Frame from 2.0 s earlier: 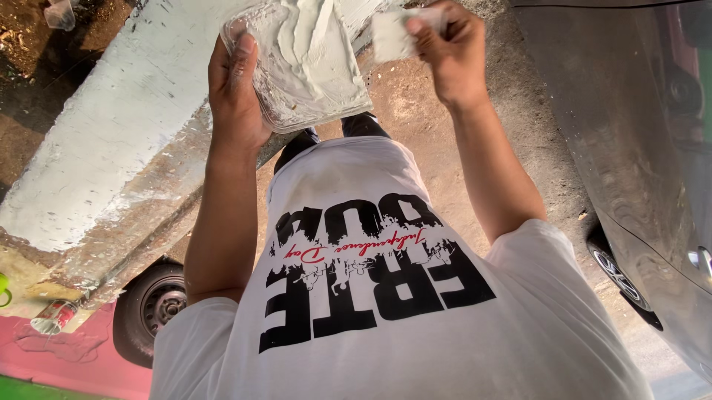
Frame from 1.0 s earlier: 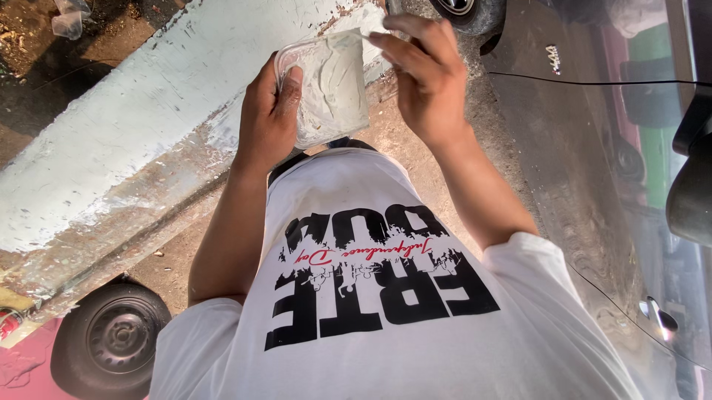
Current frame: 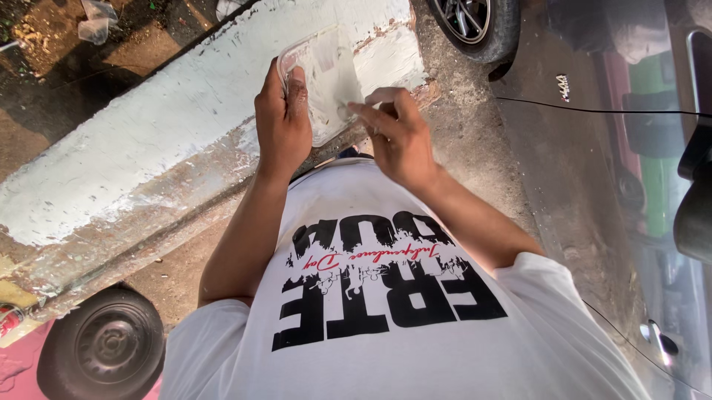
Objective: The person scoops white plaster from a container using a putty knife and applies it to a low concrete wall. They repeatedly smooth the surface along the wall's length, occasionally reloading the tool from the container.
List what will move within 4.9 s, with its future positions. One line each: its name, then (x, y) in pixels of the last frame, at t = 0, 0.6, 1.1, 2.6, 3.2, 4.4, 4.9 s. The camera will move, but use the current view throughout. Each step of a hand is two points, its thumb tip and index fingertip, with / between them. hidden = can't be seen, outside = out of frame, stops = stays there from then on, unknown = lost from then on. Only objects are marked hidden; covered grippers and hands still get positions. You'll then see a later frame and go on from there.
clear plastic tray of plaster: (323, 84) (315, 114) (311, 116) (293, 100) (286, 98) (261, 117) (260, 119)
small white putty scraper: (354, 107) (373, 116) (358, 131) (333, 121) (345, 115) (372, 58) (402, 52)
left hand: (301, 72)/(306, 65) (282, 81)/(298, 76) (283, 81)/(300, 84) (275, 95)/(278, 85) (263, 94)/(270, 85) (235, 111)/(241, 103) (237, 113)/(243, 105)
right hand: (374, 105)/(353, 97) (404, 124)/(376, 134) (379, 132)/(344, 153) (335, 128)/(331, 113) (358, 109)/(350, 105) (382, 71)/(372, 55) (408, 51)/(406, 50)

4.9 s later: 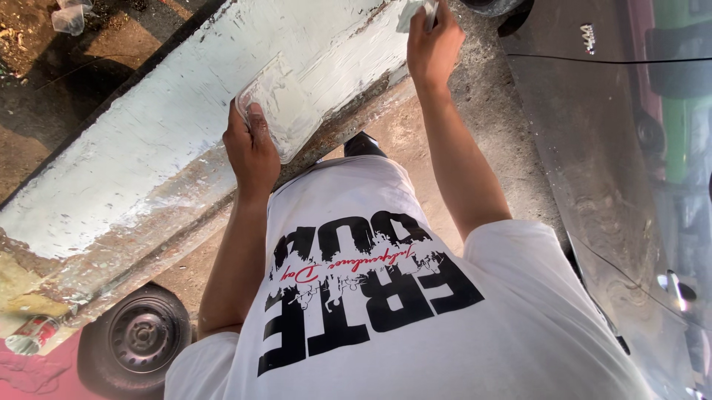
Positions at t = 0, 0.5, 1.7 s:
small white putty scraper: (416, 14) (379, 10) (361, 41)
left hand: (254, 104)/(257, 94) (241, 112)/(249, 104) (239, 107)/(249, 101)
right hand: (424, 13)/(421, 12) (381, 5)/outside (365, 50)/(358, 31)

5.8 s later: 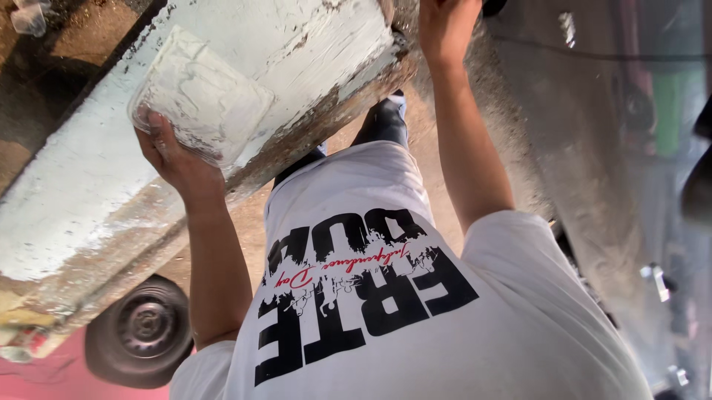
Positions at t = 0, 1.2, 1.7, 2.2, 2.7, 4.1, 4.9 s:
clear plastic tray of plaster: (202, 96) (283, 155) (343, 126) (357, 129) (345, 134) (342, 94) (345, 91)
left hand: (155, 119)/(143, 103) (257, 192)/(246, 168) (329, 161)/(316, 146) (346, 166)/(331, 154) (326, 172)/(315, 154) (326, 130)/(311, 113) (329, 126)/(316, 110)
right hand: outside/(435, 0) outside outside outside outside outside outside

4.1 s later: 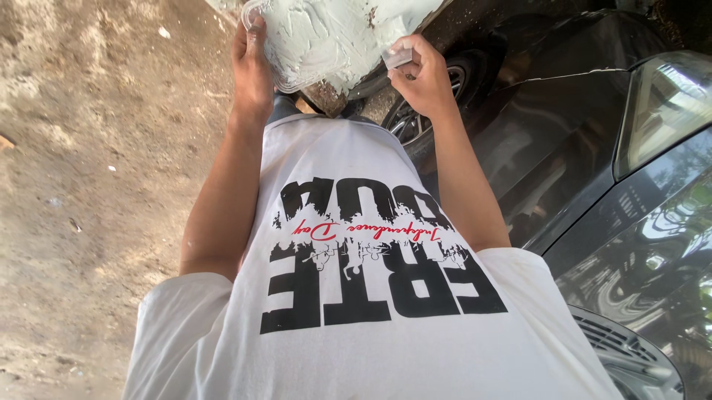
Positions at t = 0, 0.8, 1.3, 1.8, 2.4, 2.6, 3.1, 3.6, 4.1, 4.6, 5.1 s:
clear plastic tray of plaster: (298, 39) (302, 42) (300, 43) (295, 48) (290, 44) (290, 43) (291, 38) (294, 28) (311, 35) (275, 31) (278, 30)
small white putty scraper: (396, 52) (403, 25) (391, 41) (391, 45) (395, 38) (388, 35) (391, 14) (390, 18) (381, 35) (385, 26) (383, 27)
left hand: (258, 20)/(266, 2) (262, 25)/(270, 10) (257, 25)/(255, 9) (251, 27)/(258, 14) (239, 19)/(264, 22) (240, 18)/(265, 21) (242, 13)/(260, 15) (254, 3)/(273, 1) (274, 7)/(290, 0) outside/(256, 13) outside/(257, 5)
right hand: (395, 66)/(397, 54) (395, 26)/(402, 20) (392, 39)/(397, 30) (391, 47)/(391, 37) (386, 41)/(388, 32) (386, 36)/(389, 28) (381, 21)/(389, 17) (394, 19)/(397, 19) (377, 32)/(383, 28) (381, 22)/(382, 14) (384, 33)/(383, 20)

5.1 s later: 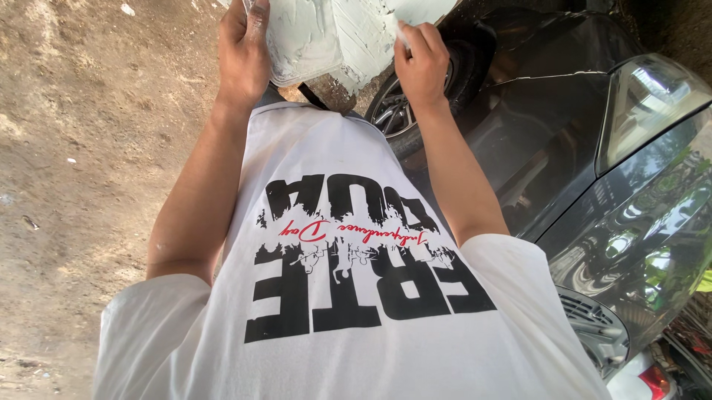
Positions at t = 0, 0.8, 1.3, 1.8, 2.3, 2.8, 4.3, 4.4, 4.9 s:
clear plastic tray of plaster: (300, 36) (293, 37) (299, 39) (301, 38) (303, 33) (311, 32) (269, 26) (267, 27) (252, 24)
small white putty scraper: (399, 32) (384, 43) (387, 46) (389, 28) (407, 7) (376, 31) outside outside outside
left hand: outside/(276, 7) (248, 2)/(253, 30) (255, 4)/(263, 17) (258, 2)/(264, 33) outside/(267, 33) outside/(281, 12) outside/(231, 24) outside/(222, 26) outside/(211, 21)
right hand: (399, 37)/(400, 26) (389, 42)/(387, 34) (391, 45)/(391, 37) (390, 29)/(391, 24) (398, 3)/outside (383, 34)/(388, 25) outside outside (368, 3)/outside

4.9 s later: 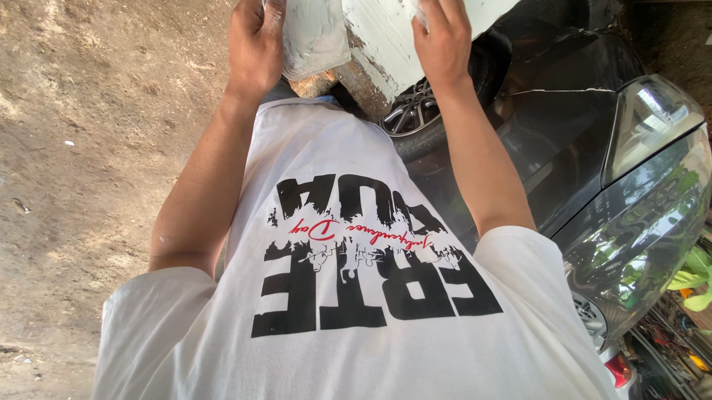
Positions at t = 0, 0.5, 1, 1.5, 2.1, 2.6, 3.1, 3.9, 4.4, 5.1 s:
clear plastic tray of plaster: (314, 33) (300, 24) (299, 18) (291, 17) (292, 10) (295, 2) outside outside (294, 4) outside
small white putty scraper: (421, 13) outside outside outside (423, 10) (401, 14) (444, 39) (406, 16) (400, 23) (402, 24)
left hand: outside/(273, 27) outside/(259, 20) outside outside outside outside outside outside outside outside
right hand: (416, 17)/(420, 7) outside outside outside (408, 1)/outside (389, 7)/(393, 10) (435, 33)/(438, 37) (393, 11)/(396, 21) (391, 18)/(399, 25) (390, 11)/(393, 33)

